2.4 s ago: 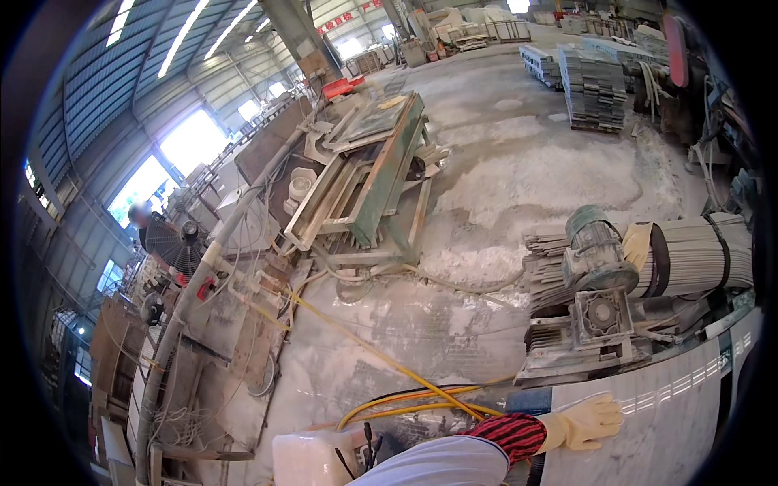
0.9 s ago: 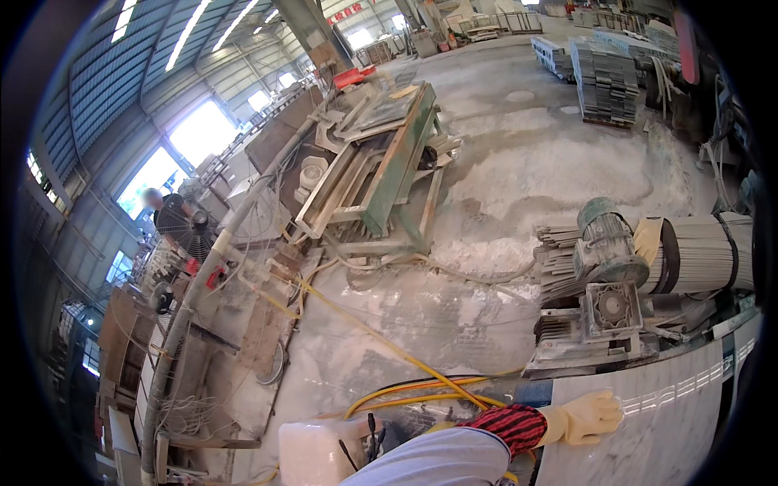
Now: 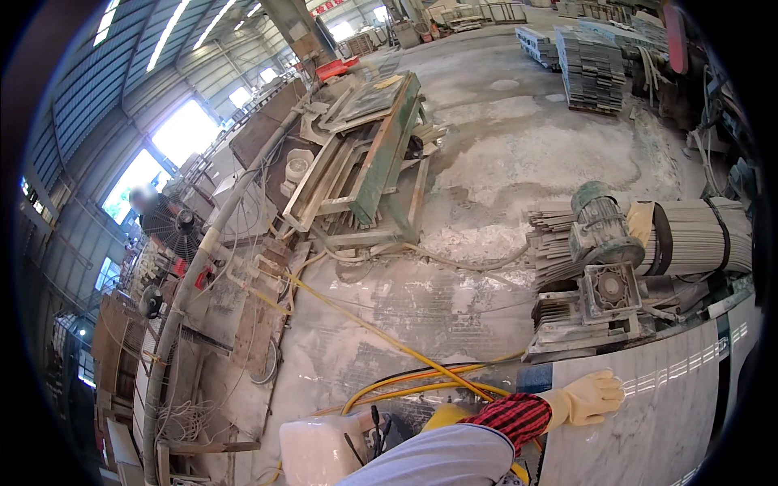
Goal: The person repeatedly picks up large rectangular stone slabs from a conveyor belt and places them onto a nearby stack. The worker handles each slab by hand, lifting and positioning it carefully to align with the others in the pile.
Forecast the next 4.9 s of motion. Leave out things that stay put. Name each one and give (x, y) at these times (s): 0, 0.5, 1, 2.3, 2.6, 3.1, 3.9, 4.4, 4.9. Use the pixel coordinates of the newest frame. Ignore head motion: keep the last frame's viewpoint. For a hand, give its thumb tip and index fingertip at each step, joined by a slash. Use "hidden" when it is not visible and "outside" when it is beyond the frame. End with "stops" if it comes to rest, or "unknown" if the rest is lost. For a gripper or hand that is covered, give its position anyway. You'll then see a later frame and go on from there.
polished white-grey marble slab: (596, 440) (595, 437) (591, 438) (589, 436) (593, 434) (594, 432) (583, 455) (578, 464) (575, 472)
left hand: (599, 422)/(616, 405) (597, 423)/(615, 406) (596, 422)/(613, 407) (592, 420)/(610, 404) (587, 424)/(609, 404) (572, 431)/(607, 405) (548, 444)/(586, 415) (546, 454)/(584, 418) (572, 442)/(610, 428)
right hand: (590, 466)/(606, 456) (587, 466)/(603, 455) (585, 466)/(600, 455) (574, 466)/(588, 455) (570, 466)/(584, 456) (557, 472)/(570, 463) outside outside outside

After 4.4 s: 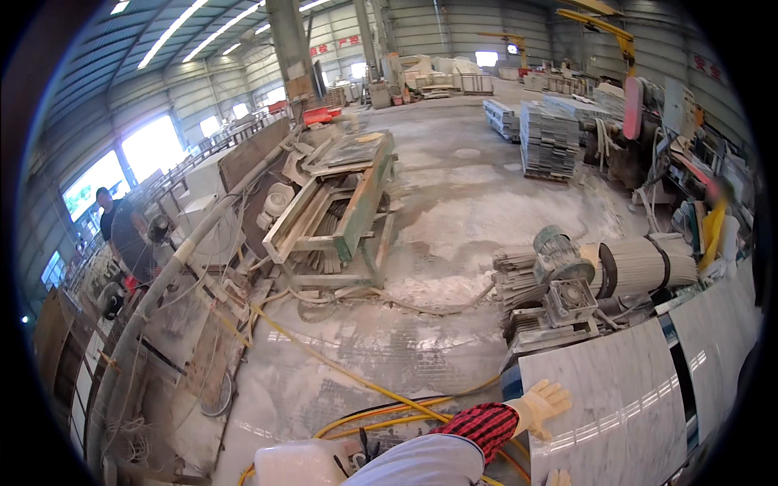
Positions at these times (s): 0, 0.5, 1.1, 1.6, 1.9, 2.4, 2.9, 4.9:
polished white-grey marble slab: (576, 433) (576, 440) (573, 443) (565, 458) (567, 458) (563, 449) (558, 461) hidden
left hand: (542, 437)/(567, 401) (563, 422)/(593, 403) (590, 418)/(609, 410) (608, 407)/(610, 399) stops
right hand: (541, 484)/(556, 469) outside (521, 479)/(501, 473) (518, 466)/(496, 466) (516, 463)/(492, 467) (514, 466)/(489, 470) (507, 471)/(507, 461) unknown

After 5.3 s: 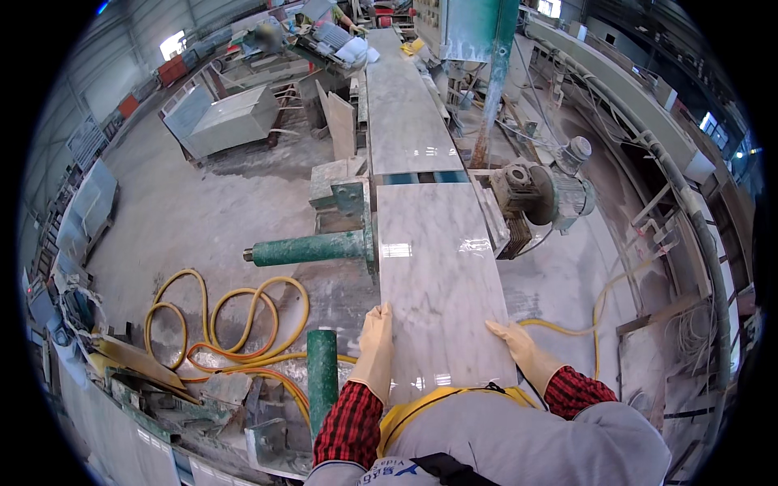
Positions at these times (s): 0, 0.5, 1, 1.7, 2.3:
polished white-grey marble slab: (441, 289) (438, 268) (437, 259) (434, 253) (435, 247)
left hand: (389, 302)/(387, 311) (386, 285)/(387, 292) (383, 281)/(386, 287) (386, 306)/(396, 314) (394, 302)/(404, 306)
right hand: (495, 329)/(488, 321) (488, 304)/(482, 303) (489, 294)/(481, 296) (490, 295)/(483, 297) (491, 303)/(487, 308)

